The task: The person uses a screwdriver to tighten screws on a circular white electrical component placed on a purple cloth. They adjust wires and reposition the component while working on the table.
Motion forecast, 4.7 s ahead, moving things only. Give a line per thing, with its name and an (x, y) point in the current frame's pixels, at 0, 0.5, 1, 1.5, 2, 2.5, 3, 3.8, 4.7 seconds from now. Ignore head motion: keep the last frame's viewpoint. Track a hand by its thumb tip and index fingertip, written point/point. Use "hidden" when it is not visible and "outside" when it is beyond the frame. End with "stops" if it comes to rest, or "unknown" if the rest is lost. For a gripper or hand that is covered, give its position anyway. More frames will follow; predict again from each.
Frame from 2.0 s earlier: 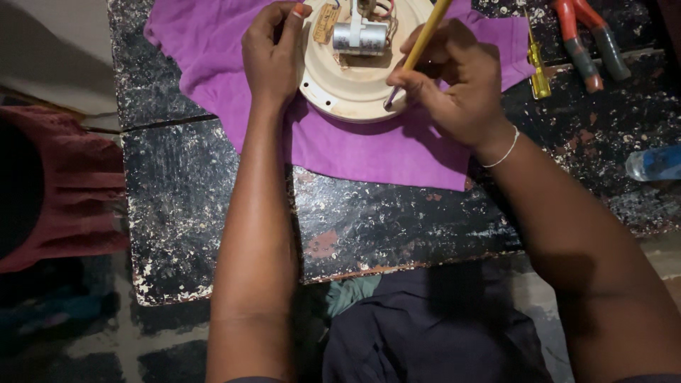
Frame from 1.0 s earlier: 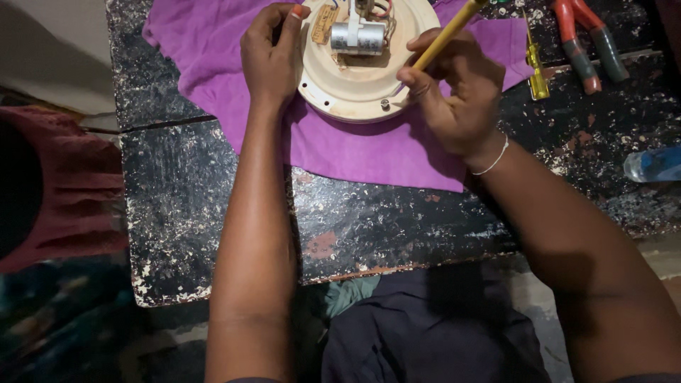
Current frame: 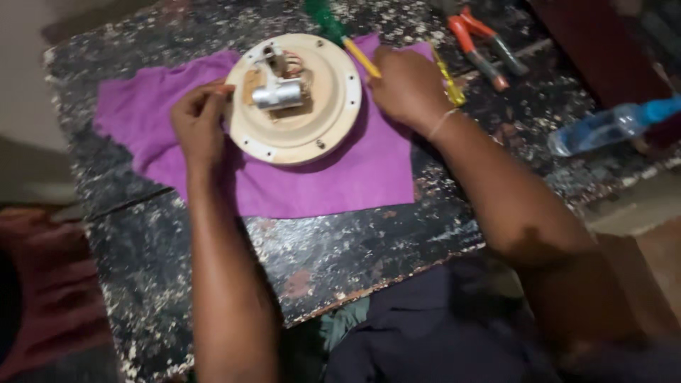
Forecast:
green-handled screwdriver with yellow shaft: (351, 46) (354, 84) stops
right hand: (372, 75)/(380, 65) (318, 158)/(330, 135) (317, 154)/(326, 139) (326, 139)/(310, 136) (329, 134)/(319, 123) (328, 144)/(318, 130) (329, 140)/(317, 135) (329, 141)/(317, 143) (327, 158)/(316, 147)

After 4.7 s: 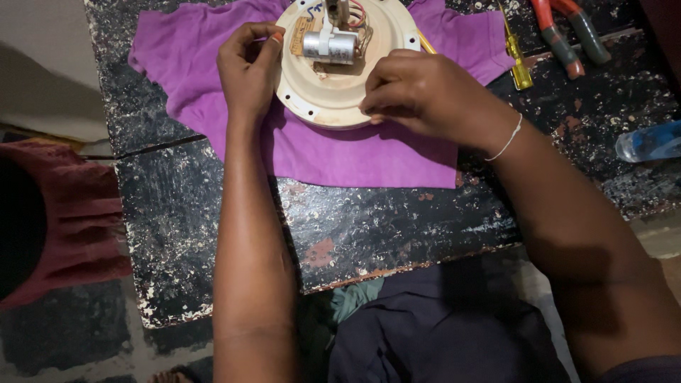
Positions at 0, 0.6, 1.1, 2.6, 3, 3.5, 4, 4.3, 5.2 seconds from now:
green-handled screwdriver with yellow shaft: (422, 38) (422, 38) (422, 38) (457, 4) (438, 29) (446, 24) (446, 25) (431, 35) (413, 69)
left hand: (275, 37)/(279, 31) (275, 39)/(279, 33) (277, 35)/(279, 29) (372, 127)/(365, 111) (376, 122)/(367, 105) (371, 121)/(367, 110) (375, 120)/(366, 108) (378, 120)/(368, 108) (379, 134)/(370, 109)
right hand: (378, 123)/(368, 109) (386, 118)/(370, 113) (440, 21)/(442, 10) (404, 68)/(399, 60) (391, 79)/(387, 74) (396, 83)/(386, 79) (397, 83)/(383, 67) (390, 86)/(376, 75) (372, 102)/(389, 94)

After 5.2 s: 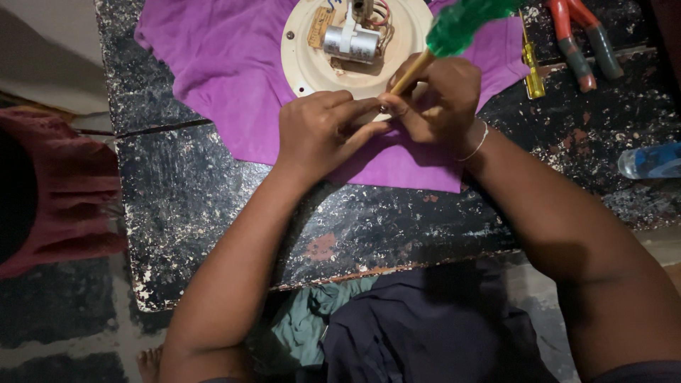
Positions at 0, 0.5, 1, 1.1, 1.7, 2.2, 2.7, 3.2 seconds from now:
green-handled screwdriver with yellow shaft: (424, 62) (438, 22) (431, 10) (421, 9) (484, 39) (516, 18) (537, 77) (492, 109)
left hand: (383, 128)/(375, 102) (384, 119)/(373, 102) (381, 115)/(373, 104) (381, 116)/(373, 104) (379, 114)/(374, 99) (372, 111)/(381, 91) (380, 117)/(375, 105) (380, 111)/(369, 106)
right hand: (378, 95)/(396, 86) (380, 83)/(399, 68) (388, 76)/(394, 67) (386, 81)/(399, 67) (376, 93)/(396, 73) (466, 52)/(461, 29) (454, 53)/(498, 22) (446, 60)/(473, 28)

